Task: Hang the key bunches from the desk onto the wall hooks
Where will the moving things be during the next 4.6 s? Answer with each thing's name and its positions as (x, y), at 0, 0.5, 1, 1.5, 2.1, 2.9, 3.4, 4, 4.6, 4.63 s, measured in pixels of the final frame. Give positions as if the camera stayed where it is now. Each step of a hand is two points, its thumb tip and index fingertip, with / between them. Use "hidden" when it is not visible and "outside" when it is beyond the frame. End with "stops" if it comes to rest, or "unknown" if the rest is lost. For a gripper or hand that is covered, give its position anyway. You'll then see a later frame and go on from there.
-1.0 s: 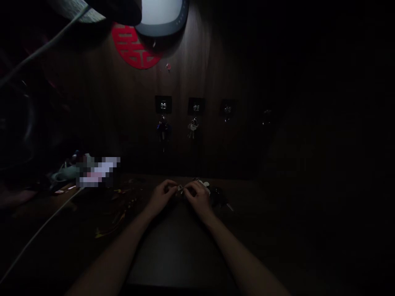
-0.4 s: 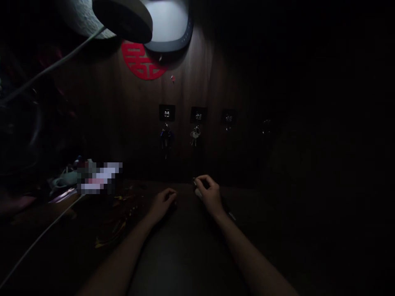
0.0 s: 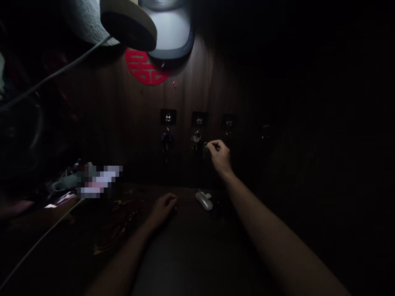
small silver key bunch: (206, 150) (201, 138) (200, 137) (199, 141) stops
black-headed key on a ring: (231, 219) (231, 219) (231, 219) (231, 219) (231, 219) (231, 219) (231, 221) (223, 211) (238, 239) (238, 239)
left hand: (178, 199)/(179, 200) (178, 198)/(179, 201) (178, 199)/(179, 202) (178, 199)/(179, 202) (178, 202)/(179, 204) (180, 204)/(181, 206) (181, 204)/(182, 206) (183, 206)/(183, 208) (191, 205)/(192, 203) (196, 207)/(197, 205)
right hand: (209, 144)/(209, 146) (202, 130)/(203, 132) (203, 127)/(202, 129) (201, 139)/(201, 140) (216, 181)/(215, 180) (229, 195)/(222, 193) (225, 207)/(219, 202) (226, 206)/(226, 206) (229, 198)/(228, 200) (229, 198)/(228, 200)

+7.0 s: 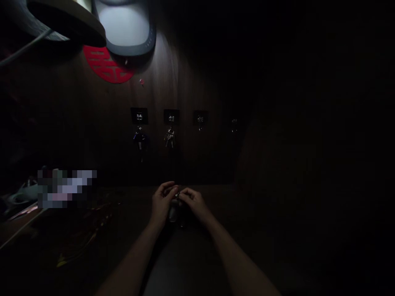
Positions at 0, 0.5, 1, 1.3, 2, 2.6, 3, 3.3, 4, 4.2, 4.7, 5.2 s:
black-headed key on a ring: (177, 197) (198, 164) (200, 138) stops
key bunch with blue tag and black fob: (189, 211) (189, 211) (189, 211) (189, 211) (189, 211) (186, 217) (186, 217) (185, 204) (185, 199) (181, 198) (181, 199) (187, 197)
left hand: (179, 188)/(174, 183) (162, 185)/(162, 185) (163, 186)/(164, 187) (163, 186)/(164, 188) (164, 186)/(165, 188) (173, 192)/(175, 193) (177, 195)/(179, 196) (184, 199)/(188, 196) (185, 195)/(188, 195) (181, 191)/(185, 194) (180, 191)/(184, 205) unknown
right hand: (179, 195)/(180, 199) (199, 160)/(199, 164) (201, 133)/(201, 135) (199, 136)/(199, 138) (200, 168)/(199, 166) (193, 203)/(193, 205) (192, 209)/(192, 210) (191, 197)/(193, 198) (192, 188)/(191, 190) (187, 196)/(187, 187) (188, 194)/(188, 194) (194, 187)/(194, 188)

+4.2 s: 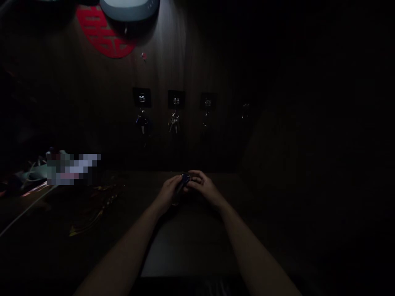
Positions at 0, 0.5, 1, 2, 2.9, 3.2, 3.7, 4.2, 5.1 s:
key bunch with blue tag and black fob: (184, 183) (184, 183) (190, 182) (207, 124) (202, 125) stops
left hand: (184, 176)/(188, 179) (183, 176)/(186, 190) unknown
right hand: (190, 182)/(190, 173) (191, 180)/(191, 179) (197, 173)/(197, 174) (213, 116)/(213, 118) (209, 128)/(209, 124) (207, 146)/(207, 141) (196, 176)/(193, 174) (187, 187)/(186, 188) (188, 178)/(188, 178)

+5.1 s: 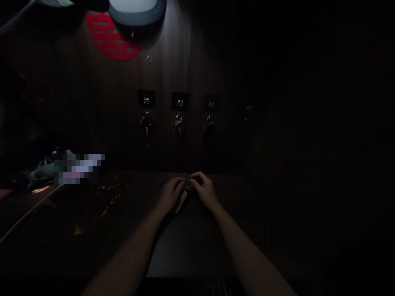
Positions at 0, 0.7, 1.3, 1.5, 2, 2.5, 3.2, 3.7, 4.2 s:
grey fob keychain with white charm: (181, 197) (186, 193) (188, 188) (195, 176) (208, 145) (212, 132) stops
left hand: (184, 183)/(188, 182) (184, 176)/(186, 180) (184, 176)/(187, 179) (191, 187)/(194, 187) (193, 196)/(197, 196) (193, 196)/(196, 196) (192, 197)/(195, 197) (192, 198)/(196, 197) (149, 186)/(150, 179)
right hand: (191, 179)/(191, 179) (196, 174)/(194, 174) (194, 174)/(192, 177) (202, 167)/(200, 169) (216, 131)/(215, 134) (215, 115)/(215, 118) (216, 148)/(214, 145) (213, 179)/(211, 179) (210, 181)/(208, 180)

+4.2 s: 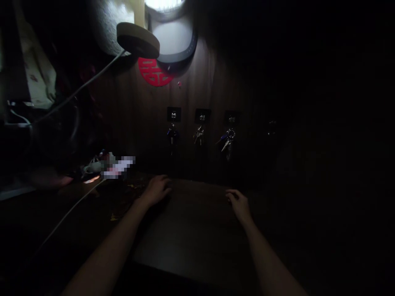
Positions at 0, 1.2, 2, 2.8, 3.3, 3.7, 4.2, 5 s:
dark keychain with metal ring: hidden hidden hidden (199, 188) (201, 189) (220, 184) (269, 141) (265, 144)
keychain with multicolored beaded cords: (128, 203) (192, 213) (192, 209) stops
left hand: (170, 190)/(171, 183) (199, 191)/(196, 182) (168, 182)/(169, 179) (193, 180)/(196, 183) (200, 185)/(201, 185) (189, 180)/(191, 180) (183, 180)/(183, 179) (183, 180)/(184, 179)
right hand: (228, 194)/(226, 192) (224, 195)/(221, 195) (219, 194)/(217, 194) (201, 191)/(200, 189) (203, 191)/(203, 189) (221, 179)/(224, 180) (271, 137)/(275, 140) (266, 141)/(269, 143)

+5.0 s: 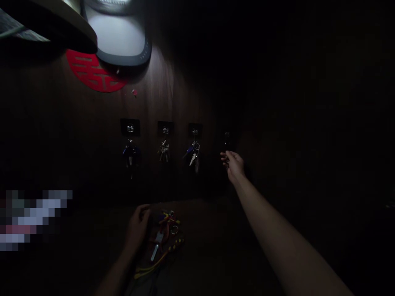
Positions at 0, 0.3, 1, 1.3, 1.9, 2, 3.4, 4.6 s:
keychain with multicolored beaded cords: (166, 244) (166, 244) (166, 244) (166, 244) (166, 246) (165, 245) (165, 244) (176, 224)
key with orange strap: (158, 243) (158, 243) (158, 243) (158, 243) (155, 245) (155, 245) (153, 248) (126, 235)
left hand: (149, 210)/(151, 207) (151, 210)/(152, 208) (150, 213)/(152, 210) (150, 216)/(155, 212) (149, 232)/(157, 235) (148, 232)/(155, 237) (155, 231)/(158, 229) (172, 246)/(176, 239)
right hand: (226, 150)/(228, 153) (221, 162)/(222, 163) (195, 202)/(197, 200) (180, 220)/(171, 216) (185, 224)/(173, 217) (184, 224)/(172, 216) (177, 228)/(172, 225) (184, 225)/(179, 226)

